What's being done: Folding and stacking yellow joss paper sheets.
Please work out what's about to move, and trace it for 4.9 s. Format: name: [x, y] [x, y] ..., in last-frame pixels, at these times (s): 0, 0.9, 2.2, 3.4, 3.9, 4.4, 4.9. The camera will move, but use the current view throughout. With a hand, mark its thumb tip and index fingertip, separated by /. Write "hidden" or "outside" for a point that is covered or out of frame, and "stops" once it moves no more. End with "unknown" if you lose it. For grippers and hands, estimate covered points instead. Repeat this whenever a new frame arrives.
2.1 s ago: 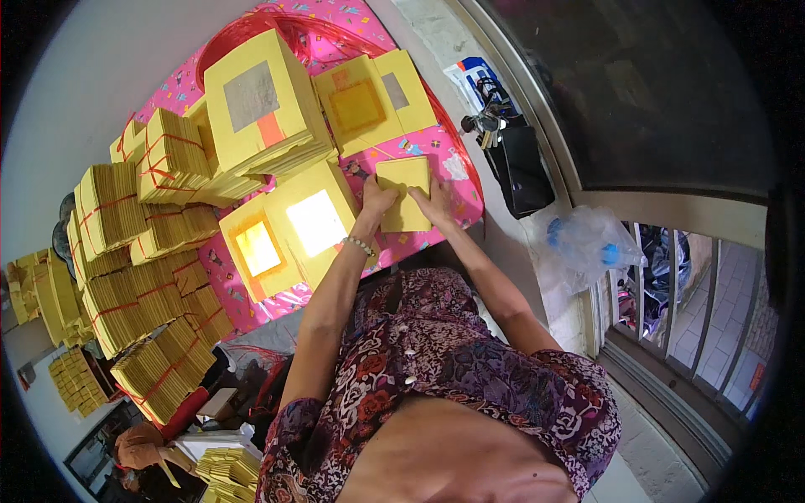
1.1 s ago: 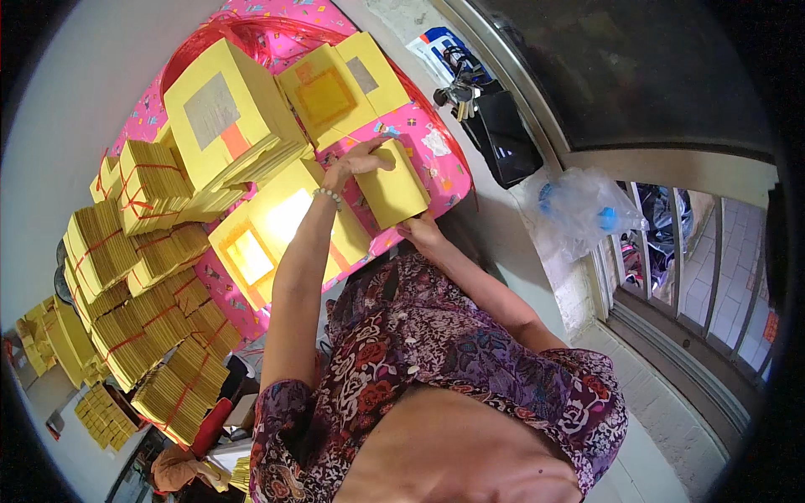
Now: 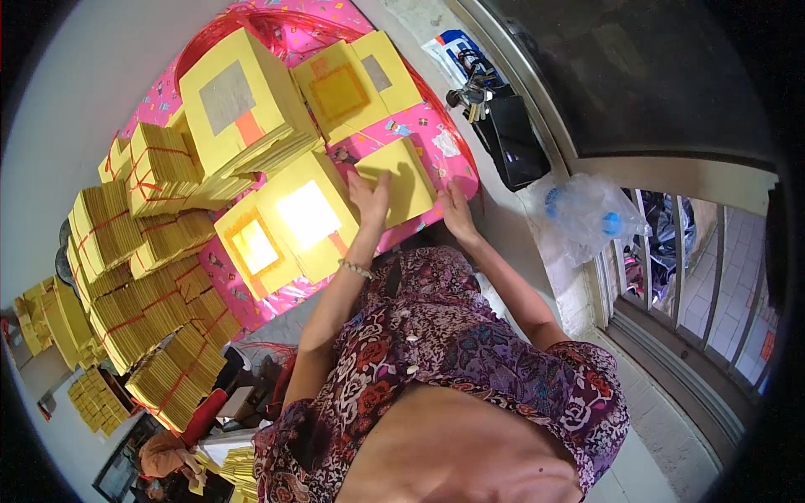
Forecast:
left hand: [388, 173]/[347, 166] [394, 181]/[382, 184] [347, 268]/[334, 251] [340, 251]/[331, 245] [328, 251]/[322, 235] [353, 259]/[338, 238] [349, 257]/[336, 239]
right hand: [439, 193]/[446, 182] [416, 203]/[431, 183] [375, 249]/[360, 234] [363, 233]/[367, 221] [380, 240]/[359, 217] [385, 237]/[377, 226] [377, 228]/[377, 223]

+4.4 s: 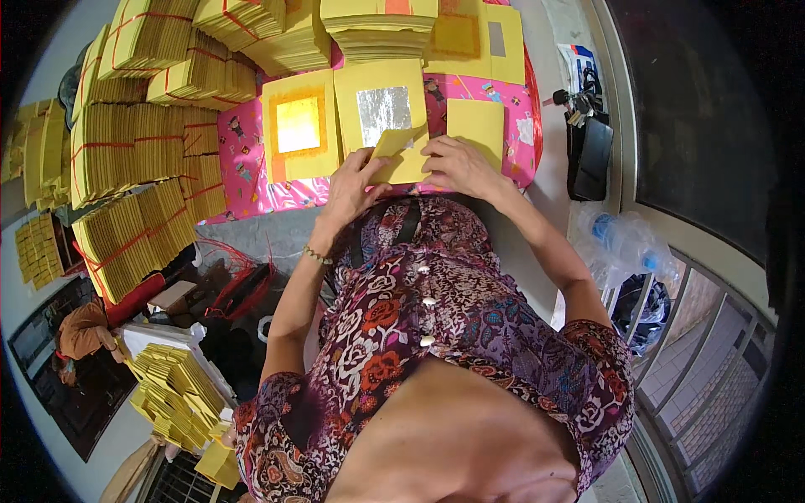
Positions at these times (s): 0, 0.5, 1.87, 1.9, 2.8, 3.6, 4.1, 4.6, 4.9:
yellow joss paper sheets with silver foil: [384, 121] [385, 121] [387, 120] [387, 120] [386, 120] [387, 118] [372, 93] [389, 130] [389, 142]
left hand: [389, 188]/[388, 159] [387, 184]/[385, 159] [395, 172]/[389, 163] [395, 172]/[389, 163] [391, 169]/[387, 163] [397, 175]/[394, 140] [334, 156]/[336, 143] [343, 162]/[337, 151] [346, 158]/[339, 145]
right hand: [432, 183]/[430, 168] [431, 170]/[432, 165] [398, 177]/[420, 139] [398, 177]/[420, 139] [425, 162]/[440, 148] [424, 133]/[410, 138] [434, 90]/[425, 76] [468, 80]/[426, 82] [472, 84]/[429, 94]

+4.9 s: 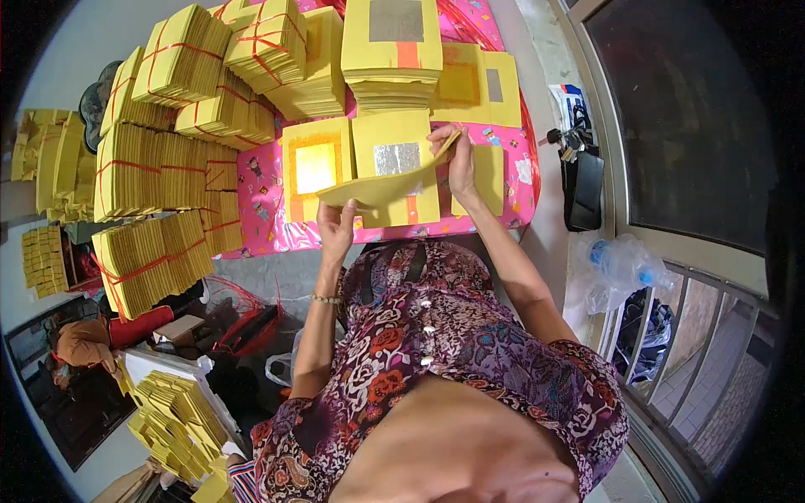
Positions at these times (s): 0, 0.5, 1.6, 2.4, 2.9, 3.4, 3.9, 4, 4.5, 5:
yellow joss paper sheets with silver foil: [392, 186] [428, 207] [415, 189] [422, 192] [420, 198] [425, 203] [438, 197] [439, 197] [445, 192] [460, 182]
left hand: [354, 201]/[347, 189] [414, 208]/[414, 177] [399, 180]/[399, 161] [411, 193]/[400, 164] [407, 192]/[399, 166] [409, 193]/[404, 170] [422, 187]/[419, 168] [423, 187]/[420, 168] [425, 186]/[421, 169] [447, 174]/[442, 167]
right hand: [467, 130]/[429, 141] [416, 168]/[397, 160] [425, 176]/[422, 161] [429, 193]/[433, 164] [443, 168]/[435, 159] [445, 186]/[437, 185] [453, 212]/[448, 210] [454, 213]/[449, 209] [465, 212]/[462, 212] [473, 185]/[478, 184]

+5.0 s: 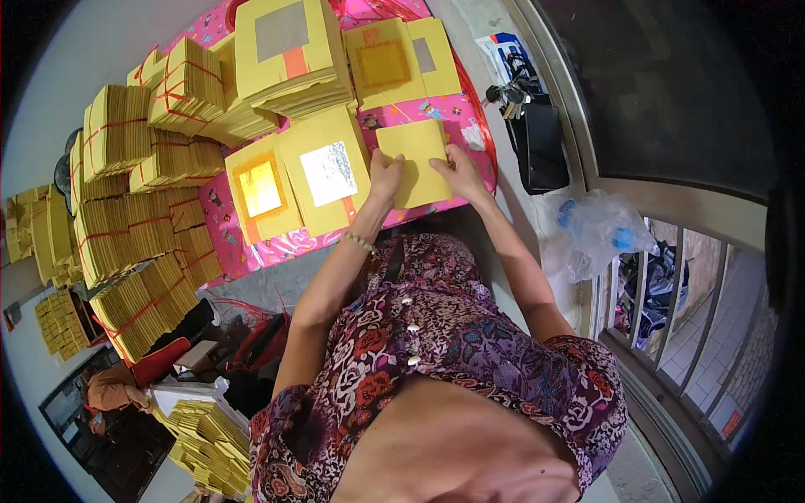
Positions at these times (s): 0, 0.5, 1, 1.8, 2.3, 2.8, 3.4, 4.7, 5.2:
yellow joss paper sheets with silver foil: [328, 175] [328, 175] [328, 175] [328, 175] [328, 175] [323, 181] [325, 180] [303, 189] [340, 184]
left hand: [402, 156]/[396, 150] [409, 151]/[401, 147] [412, 153]/[400, 148] [347, 221]/[340, 205] [353, 228]/[349, 210] [354, 222]/[351, 211] [354, 221]/[353, 211] [319, 209]/[313, 187] [343, 193]/[329, 175]
right hand: [430, 161]/[437, 158] [434, 158]/[447, 153] [433, 170]/[437, 139] [412, 177]/[411, 143] [389, 215]/[379, 198] [383, 202]/[385, 197] [383, 200]/[385, 195] [372, 184]/[354, 134] [362, 201]/[363, 156]

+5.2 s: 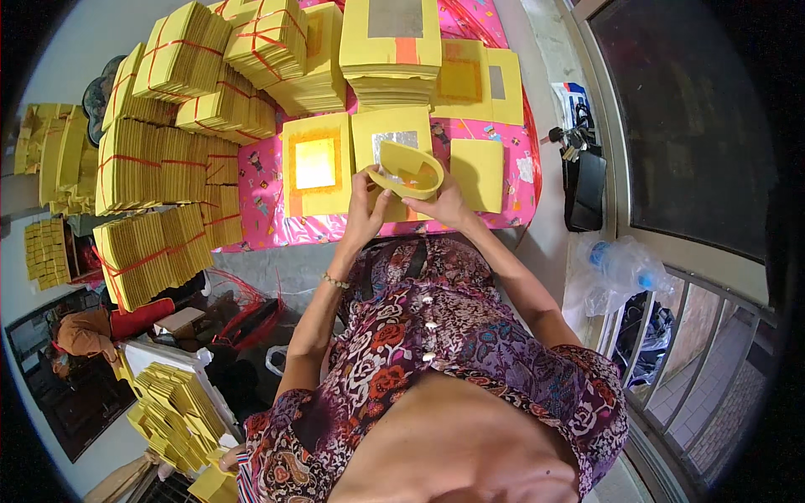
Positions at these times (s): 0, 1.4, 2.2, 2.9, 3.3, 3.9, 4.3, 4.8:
yellow joss paper sheets with silver foil: [409, 174] [422, 178] [427, 185] [420, 179] [416, 184] [406, 182] [417, 192] [448, 190]
left hand: [388, 189]/[378, 168] [411, 173]/[404, 150] [414, 173]/[407, 150] [411, 164]/[410, 158] [404, 171]/[402, 155] [391, 171]/[383, 155] [398, 179]/[390, 162] [436, 177]/[429, 162]
right hand: [406, 201]/[417, 159] [428, 182]/[432, 153] [447, 154]/[437, 155] [439, 143]/[432, 148] [433, 178]/[428, 176] [426, 202]/[421, 196] [443, 184]/[438, 178] [469, 183]/[469, 187]

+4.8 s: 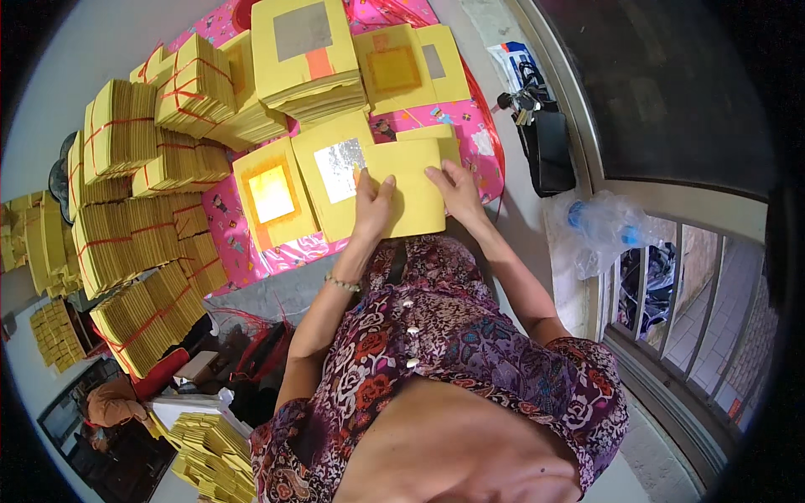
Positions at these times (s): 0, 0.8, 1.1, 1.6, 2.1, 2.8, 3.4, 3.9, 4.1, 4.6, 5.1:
yellow joss paper sheets with silver foil: [404, 187] [428, 167] stops
left hand: [391, 176]/[383, 162] [417, 160]/[404, 157] [419, 161]/[407, 158] [426, 162]/[410, 154] [387, 215]/[379, 187] [362, 233]/[360, 212] [364, 229]/[358, 219] [364, 226]/[359, 217] [364, 226]/[360, 217] [355, 221]/[349, 219] [367, 233]/[373, 216]
right hand: [427, 173]/[429, 177] [445, 161]/[457, 158] [448, 162]/[460, 152] [440, 171]/[448, 140] [439, 165]/[450, 135] [396, 226]/[387, 201] [390, 213]/[392, 204] [388, 214]/[394, 206] [388, 213]/[394, 205] [406, 215]/[402, 194] [403, 217]/[393, 198]

